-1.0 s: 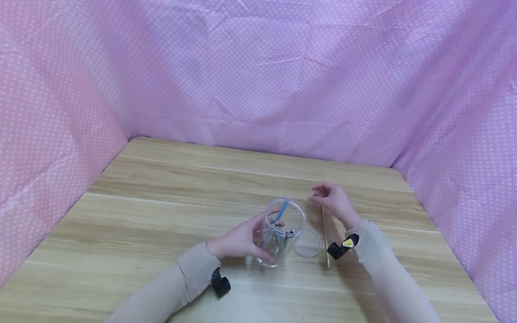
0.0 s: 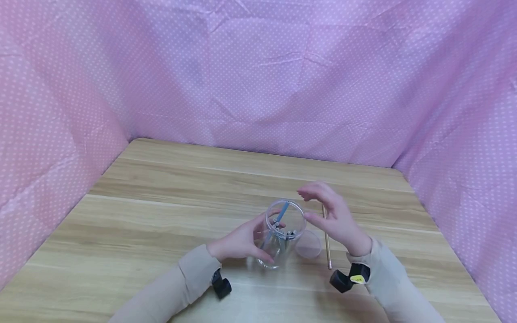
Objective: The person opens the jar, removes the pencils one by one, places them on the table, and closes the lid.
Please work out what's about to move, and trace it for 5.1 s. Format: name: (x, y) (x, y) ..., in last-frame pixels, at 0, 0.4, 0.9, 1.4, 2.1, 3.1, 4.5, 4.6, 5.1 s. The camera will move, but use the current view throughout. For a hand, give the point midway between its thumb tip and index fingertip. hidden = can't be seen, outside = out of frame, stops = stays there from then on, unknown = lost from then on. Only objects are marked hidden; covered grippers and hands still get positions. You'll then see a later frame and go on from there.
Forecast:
light blue pencil: (275, 223) (275, 223) (275, 223) (277, 225) (278, 230) (276, 232) (274, 225) (274, 220) (285, 204)
right hand: (299, 202) (294, 212) (291, 215) (290, 216) (288, 222) (281, 222) (280, 211) (283, 203) (299, 173)

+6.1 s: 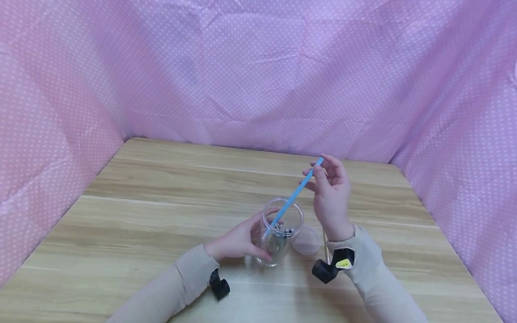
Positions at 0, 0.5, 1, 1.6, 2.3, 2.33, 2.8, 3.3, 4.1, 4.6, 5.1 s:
light blue pencil: hidden hidden (338, 207) (354, 232) (353, 240) (351, 240) (348, 239) (342, 237) (341, 239) stops
right hand: (317, 161) (334, 156) (343, 158) (342, 178) (340, 198) (340, 198) (336, 200) (328, 201) (325, 204) (327, 200) (321, 193)

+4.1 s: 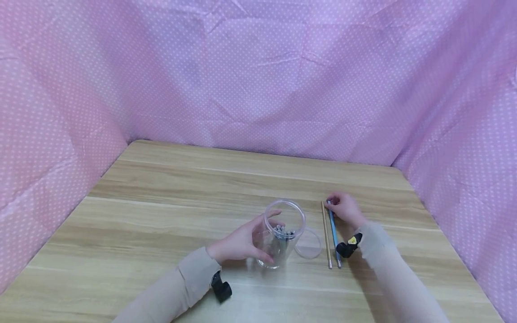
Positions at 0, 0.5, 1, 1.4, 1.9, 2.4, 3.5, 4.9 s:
right hand: (326, 205) (328, 202) (322, 194) (307, 192) (300, 192) (289, 212) (279, 233) (287, 248)

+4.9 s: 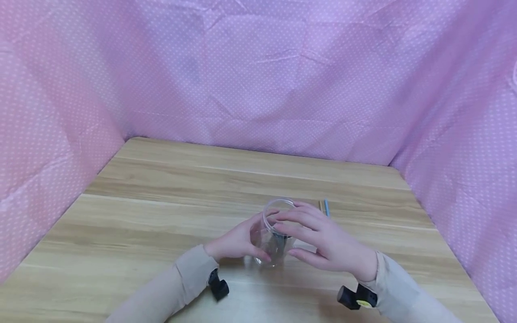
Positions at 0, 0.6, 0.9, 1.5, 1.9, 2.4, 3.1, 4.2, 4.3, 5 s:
dark teal pencil: hidden hidden (280, 230) (277, 225) (278, 228) (278, 230) (283, 223) (285, 217) (285, 217) (293, 207)
right hand: (278, 242) (279, 235) (281, 224) (277, 211) (277, 212) (274, 216) (285, 196) (292, 191) (290, 193) (305, 176)

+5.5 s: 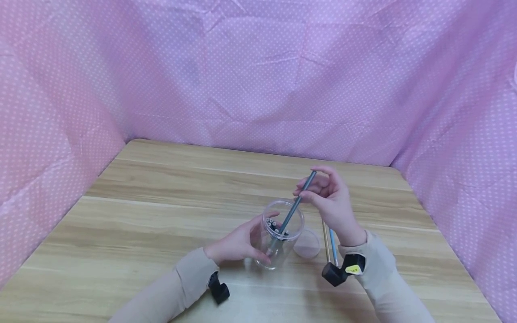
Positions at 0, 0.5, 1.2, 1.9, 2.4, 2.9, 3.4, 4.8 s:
dark teal pencil: (294, 208) (302, 200) (305, 196) (319, 198) (329, 212) (340, 216) (347, 222) (339, 232)
right hand: (305, 182) (320, 167) (326, 166) (336, 169) (341, 178) (343, 185) (345, 194) (332, 210)

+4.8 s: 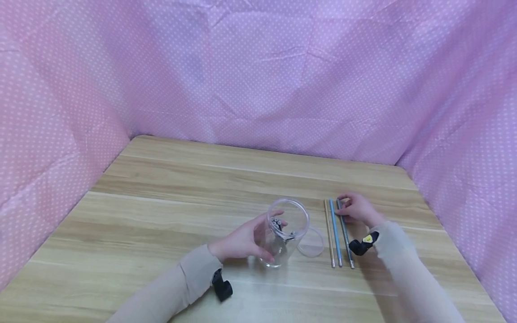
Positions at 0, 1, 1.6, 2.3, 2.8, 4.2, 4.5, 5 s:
black pencil: hidden hidden hidden hidden hidden (281, 244) (280, 243) (284, 233)
right hand: (337, 209) (339, 204) (324, 191) (304, 196) (288, 224) (292, 242) (291, 239) (292, 219)

